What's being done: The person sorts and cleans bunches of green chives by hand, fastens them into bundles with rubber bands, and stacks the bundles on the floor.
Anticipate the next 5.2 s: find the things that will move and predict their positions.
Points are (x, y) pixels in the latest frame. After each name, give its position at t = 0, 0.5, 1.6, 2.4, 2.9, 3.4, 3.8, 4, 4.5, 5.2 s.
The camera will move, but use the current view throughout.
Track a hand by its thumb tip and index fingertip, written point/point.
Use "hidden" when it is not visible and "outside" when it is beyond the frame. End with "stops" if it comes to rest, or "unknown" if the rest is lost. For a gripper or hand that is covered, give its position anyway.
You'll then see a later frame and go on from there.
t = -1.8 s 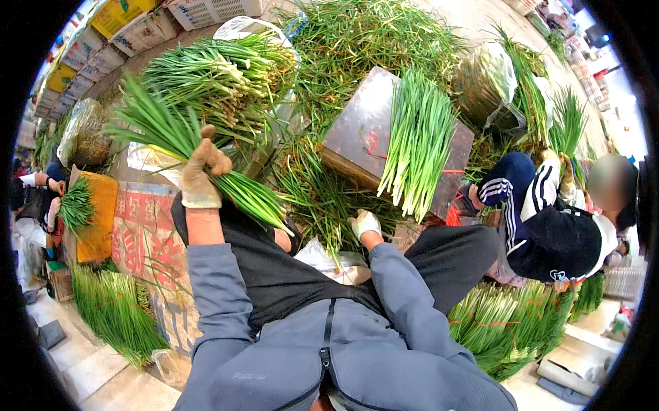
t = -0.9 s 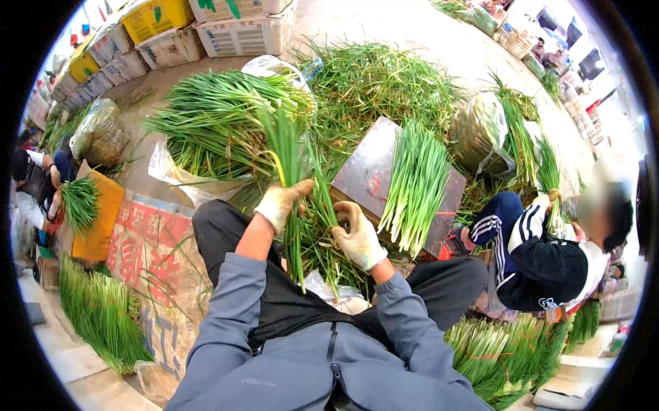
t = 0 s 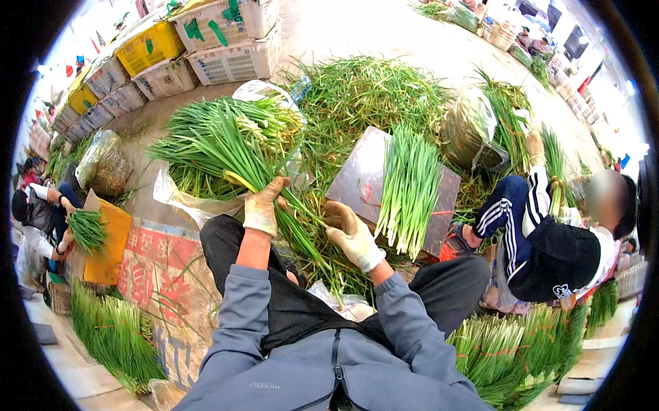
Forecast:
bunch of green chives: (263, 187) (258, 191) (222, 202) (236, 199) (227, 199) (233, 196) (219, 204) (221, 198) (231, 196) (351, 199)
left hand: (279, 176)/(279, 173) (264, 178)/(268, 172) (201, 180)/(203, 175) (215, 180)/(224, 169) (218, 188)/(228, 177) (239, 192)/(246, 181) (209, 187)/(215, 175) (216, 188)/(223, 176) (234, 185)/(241, 176) (311, 163)/(272, 143)
right hand: (328, 232)/(332, 205) (312, 217)/(311, 209) (346, 281)/(346, 268) (306, 221)/(305, 211) (311, 226)/(309, 225) (289, 239)/(292, 226) (329, 278)/(323, 257) (341, 243)/(350, 226) (307, 247)/(310, 224) (340, 228)/(343, 232)

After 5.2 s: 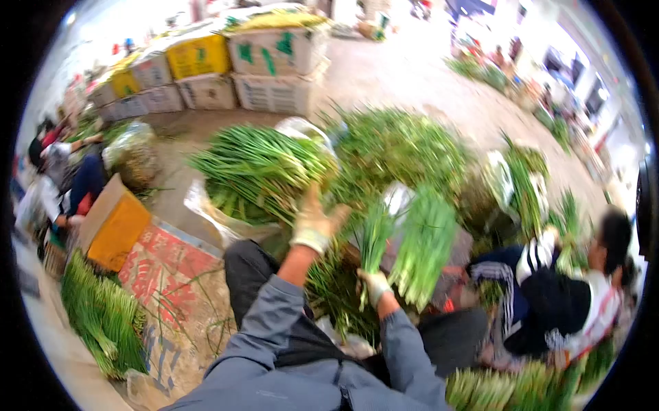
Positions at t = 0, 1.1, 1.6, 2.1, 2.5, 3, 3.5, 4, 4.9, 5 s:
bunch of green chives: (373, 247) (349, 238) (324, 224) (351, 222) (363, 231) (357, 244) (351, 244) stops
left hand: (349, 210)/(316, 184) (357, 251)/(369, 240) (325, 210)/(325, 199) (356, 233)/(373, 223) (373, 259)/(373, 246) (362, 259)/(368, 239) (356, 256)/(364, 237) (347, 241)/(354, 225) (347, 242)/(360, 234) (347, 242)/(360, 232)
right hand: (358, 272)/(359, 275) (355, 268)/(363, 266) (407, 287)/(401, 289) (346, 284)/(356, 273) (350, 296)/(372, 276) (379, 280)/(382, 275) (374, 277)/(374, 273) (388, 294)/(390, 288) (370, 280)/(374, 278) (375, 281)/(378, 279)

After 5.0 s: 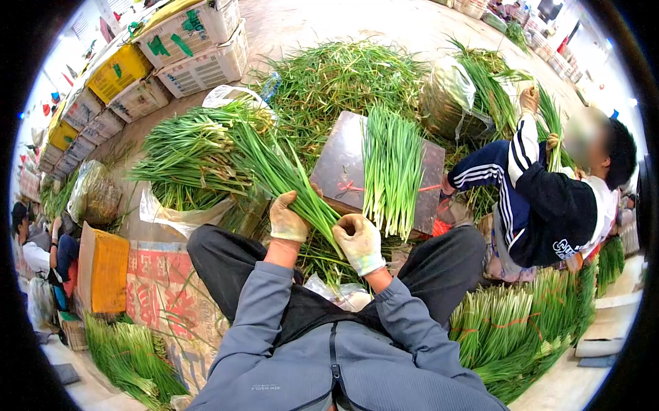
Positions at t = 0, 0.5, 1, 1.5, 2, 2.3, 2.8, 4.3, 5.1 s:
bunch of green chives: (293, 190) (304, 186) (293, 189) (286, 188) (296, 195) (294, 192) (289, 178) (311, 167) (337, 166)
left hand: (290, 194)/(303, 178) (328, 204)/(324, 190) (301, 190)/(294, 172) (293, 195)/(289, 167) (292, 187)/(297, 169) (289, 180)/(288, 170) (279, 160)/(294, 146) (299, 151)/(311, 137) (361, 190)/(359, 176)
right hand: (336, 227)/(340, 224) (343, 223)/(350, 212) (368, 275)/(369, 268) (327, 242)/(334, 229) (368, 245)/(370, 238) (439, 247)/(440, 238) (360, 289)/(359, 282) (375, 277)/(377, 274) (353, 232)/(378, 199)

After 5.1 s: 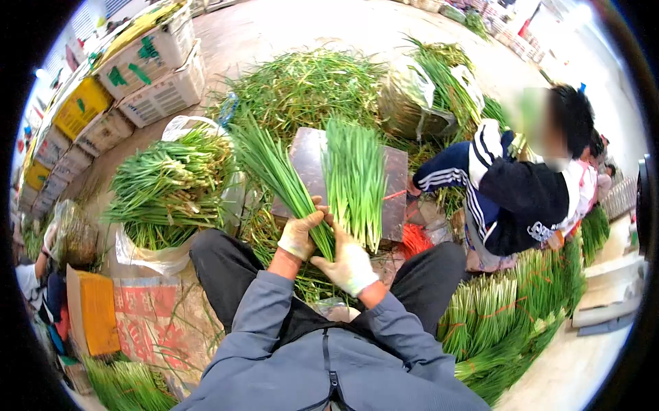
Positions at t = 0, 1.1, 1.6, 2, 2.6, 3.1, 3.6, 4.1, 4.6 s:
bunch of long green chives: hidden hidden (133, 173) (101, 157) (120, 173) (148, 236) (214, 234) (227, 221) (225, 226)
left hand: (320, 214)/(318, 199) (167, 222)/(164, 214) (170, 213)/(167, 204) (151, 199)/(146, 190) (124, 233)/(148, 187) (147, 239)/(145, 206) (222, 243)/(225, 202) (225, 226)/(242, 199) (230, 234)/(240, 206)
right hand: (318, 256)/(338, 221) (254, 196)/(261, 169) (172, 171)/(168, 153) (132, 162)/(140, 148) (168, 204)/(165, 174) (250, 280)/(227, 241) (261, 255)/(264, 239) (277, 227)/(276, 219) (256, 244)/(261, 234)

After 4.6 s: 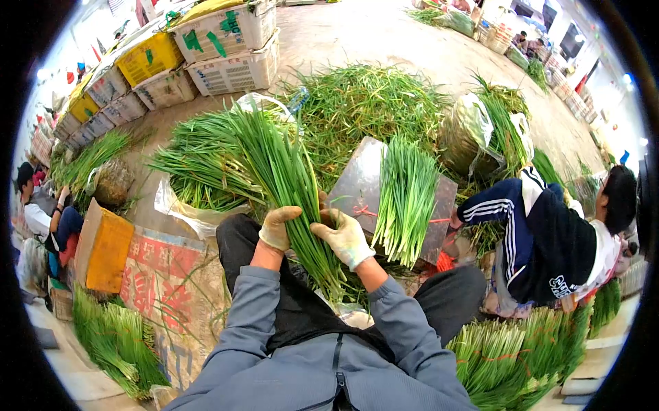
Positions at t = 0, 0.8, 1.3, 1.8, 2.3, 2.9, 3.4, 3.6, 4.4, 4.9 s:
bunch of long green chives: (291, 200) (251, 212) (249, 210) (236, 200) (247, 194) (233, 194) (255, 192) (243, 194) (244, 193) (241, 213)
left hand: (296, 208)/(310, 186) (215, 186)/(222, 174) (209, 189)/(213, 180) (188, 188)/(193, 185) (196, 187)/(208, 181) (183, 204)/(196, 190) (198, 199)/(218, 183) (191, 203)/(209, 189) stops
right hand: (314, 226)/(319, 219) (475, 218)/(460, 219) (317, 247)/(323, 233) (398, 227)/(404, 221) (315, 197)/(311, 199) (442, 191)/(430, 193) (299, 229)/(300, 209) (360, 199)/(352, 196) (326, 233)/(336, 208) (349, 219)/(347, 208)

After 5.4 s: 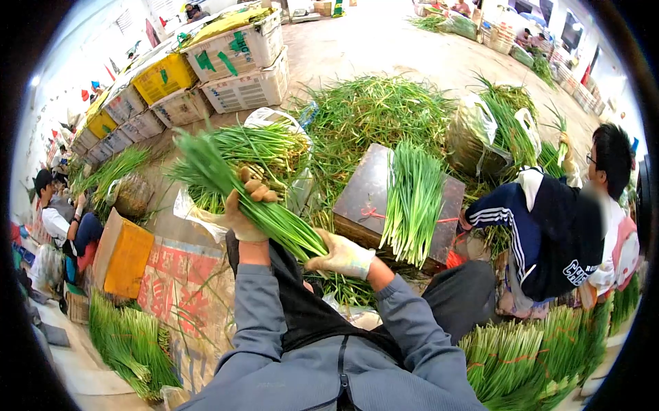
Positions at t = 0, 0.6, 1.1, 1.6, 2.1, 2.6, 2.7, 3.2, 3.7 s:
bunch of long green chives: (257, 203) (278, 184) (275, 184) (268, 191) (271, 195) (266, 195) (268, 190) (295, 171) (317, 184)
left hand: (232, 193)/(245, 169) (293, 214)/(304, 211) (279, 216)/(301, 207) (294, 222)/(299, 215) (292, 219)/(301, 215) (291, 227)/(301, 215) (296, 231)/(304, 223) (320, 256)/(324, 237) (325, 262)/(338, 236)
right hand: (306, 268)/(306, 235) (304, 231)/(312, 210) (309, 226)/(312, 210) (293, 204)/(297, 203) (339, 203)/(332, 202) (309, 224)/(316, 212) (290, 223)/(304, 208) (318, 229)/(322, 216) (362, 212)/(366, 204)

